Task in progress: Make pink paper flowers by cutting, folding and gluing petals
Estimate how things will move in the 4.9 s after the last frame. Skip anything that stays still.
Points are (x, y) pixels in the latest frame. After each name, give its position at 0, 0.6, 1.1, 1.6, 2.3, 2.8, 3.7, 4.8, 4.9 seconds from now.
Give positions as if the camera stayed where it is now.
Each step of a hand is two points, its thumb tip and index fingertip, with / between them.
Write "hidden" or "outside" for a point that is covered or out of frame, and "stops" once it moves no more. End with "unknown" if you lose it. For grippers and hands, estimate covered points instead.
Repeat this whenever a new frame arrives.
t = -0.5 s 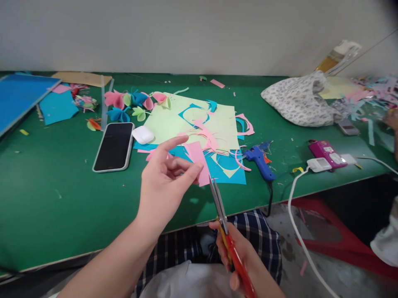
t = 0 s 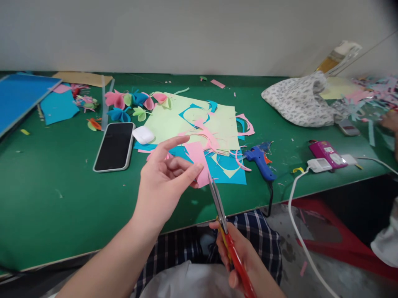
pink paper strip: (198, 164) (209, 173) (205, 168) (212, 176) stops
left hand: (201, 164)/(188, 139) (210, 173)/(198, 149) (206, 169)/(192, 145) (212, 177)/(204, 153) (213, 177)/(203, 153) (212, 175)/(202, 153) (213, 175)/(203, 152) (210, 168)/(208, 174) (212, 169)/(208, 176)
right hand: (221, 281)/(211, 224) (238, 276)/(209, 222) (232, 278)/(206, 226) (237, 272)/(208, 222) (226, 252)/(209, 219) (226, 247)/(211, 220) (223, 247)/(211, 224) (217, 246)/(211, 225) (218, 250)/(210, 223)

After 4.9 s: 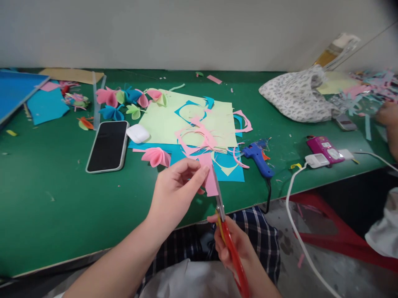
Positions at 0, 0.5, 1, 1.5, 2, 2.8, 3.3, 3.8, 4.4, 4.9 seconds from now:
pink paper strip: (208, 175) (211, 180) (212, 180) (213, 178) (202, 167) stops
left hand: (208, 168)/(205, 175) (211, 172)/(207, 182) (212, 172)/(208, 183) (212, 174)/(210, 184) (202, 170)/(201, 178) stops
right hand: (215, 250)/(208, 222) (222, 249)/(209, 221) (224, 243)/(210, 225) (224, 238)/(214, 227) (228, 278)/(207, 225) (212, 251)/(207, 227) (212, 248)/(207, 227) (212, 272)/(208, 227) (210, 262)/(206, 227) (210, 262)/(207, 229)

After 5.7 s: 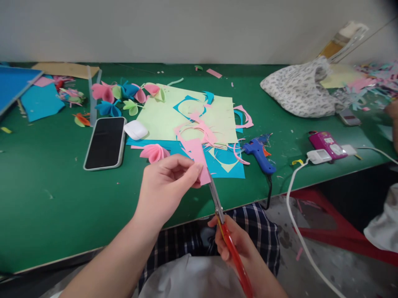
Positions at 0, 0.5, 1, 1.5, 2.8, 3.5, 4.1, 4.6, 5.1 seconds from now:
pink paper strip: (199, 161) (200, 161) (202, 164) (208, 169) (208, 169) (206, 169) (210, 175) (214, 179) (214, 179)
left hand: (200, 165)/(199, 173) (200, 165)/(198, 173) (202, 168)/(200, 177) (208, 173)/(206, 183) (208, 173)/(206, 184) (202, 164)/(204, 174) (207, 169)/(207, 181) (211, 173)/(212, 185) (212, 172)/(210, 186)
right hand: (211, 251)/(209, 228) (213, 251)/(209, 226) (220, 269)/(209, 223) (228, 261)/(209, 223) (225, 250)/(210, 226) (223, 249)/(210, 226) (222, 249)/(208, 224) (236, 259)/(209, 223) (234, 253)/(210, 225)

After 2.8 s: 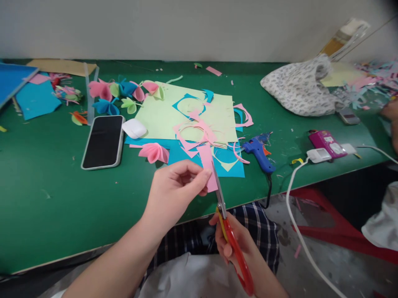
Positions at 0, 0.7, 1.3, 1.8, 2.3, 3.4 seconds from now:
pink paper strip: (208, 168) (205, 168) (210, 174) (214, 178) (214, 178) (203, 171)
left hand: (208, 172)/(206, 183) (202, 163)/(204, 173) (207, 168)/(207, 181) (211, 172)/(212, 184) (211, 171)/(210, 185) (205, 161)/(204, 169)
right hand: (225, 249)/(209, 225) (223, 248)/(209, 225) (222, 248)/(207, 223) (236, 259)/(209, 222) (234, 253)/(210, 224) (245, 276)/(208, 225)

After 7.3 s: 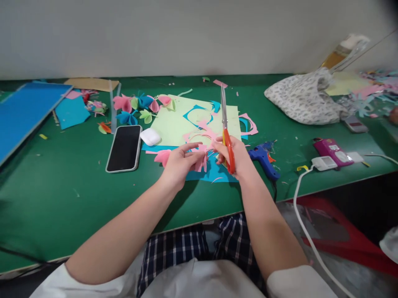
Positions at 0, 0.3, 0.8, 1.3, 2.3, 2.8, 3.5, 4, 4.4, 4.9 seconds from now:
scissors with red and yellow handles: (226, 132) (220, 135) (224, 135) (217, 139) (217, 138) (217, 138) (217, 138) (215, 138) (224, 129) (233, 155)
pink paper strip: (200, 159) (199, 158) (199, 158) (199, 156) hidden hidden (192, 156) (193, 156) (195, 156) (191, 142)
left hand: (207, 151)/(201, 145) (206, 152)/(199, 143) (205, 151)/(197, 142) (203, 152)/(197, 141) (196, 156)/(201, 153) (203, 166)/(208, 164) (192, 152)/(194, 145) (193, 158)/(196, 149) (196, 158)/(198, 147) (190, 143)/(184, 129)
right hand: (210, 142)/(216, 141) (203, 149)/(210, 139) (206, 148)/(213, 141) (210, 151)/(212, 143) (207, 164)/(211, 160) (214, 163)/(211, 164) (228, 150)/(225, 145) (226, 152)/(223, 138) (222, 142)/(233, 129) (225, 176)/(227, 156)

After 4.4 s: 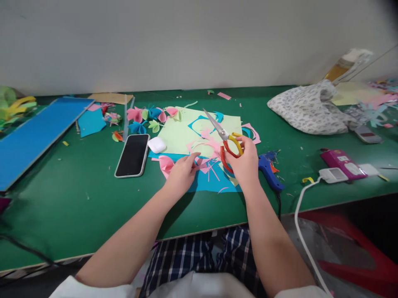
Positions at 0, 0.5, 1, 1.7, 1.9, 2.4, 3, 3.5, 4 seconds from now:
scissors with red and yellow handles: (226, 138) (233, 164) (221, 178) (220, 178) (220, 178) (224, 160) (232, 147) (236, 145) (212, 175)
pink paper strip: (198, 164) (193, 150) (190, 149) (194, 156) (194, 156) (187, 144) (206, 167) (214, 164) (184, 122)
left hand: (198, 166)/(201, 155) (192, 152)/(187, 138) (192, 149)/(183, 132) (197, 154)/(193, 134) (198, 154)/(194, 135) (192, 141)/(161, 113) (211, 155)/(193, 136) (212, 169)/(212, 176) (187, 132)/(188, 139)
right hand: (224, 151)/(235, 139) (225, 185)/(228, 165) (219, 207)/(214, 181) (214, 199)/(214, 184) (216, 197)/(216, 186) (220, 180)/(223, 174) (207, 162)/(219, 154) (214, 161)/(224, 151) (208, 206)/(204, 174)

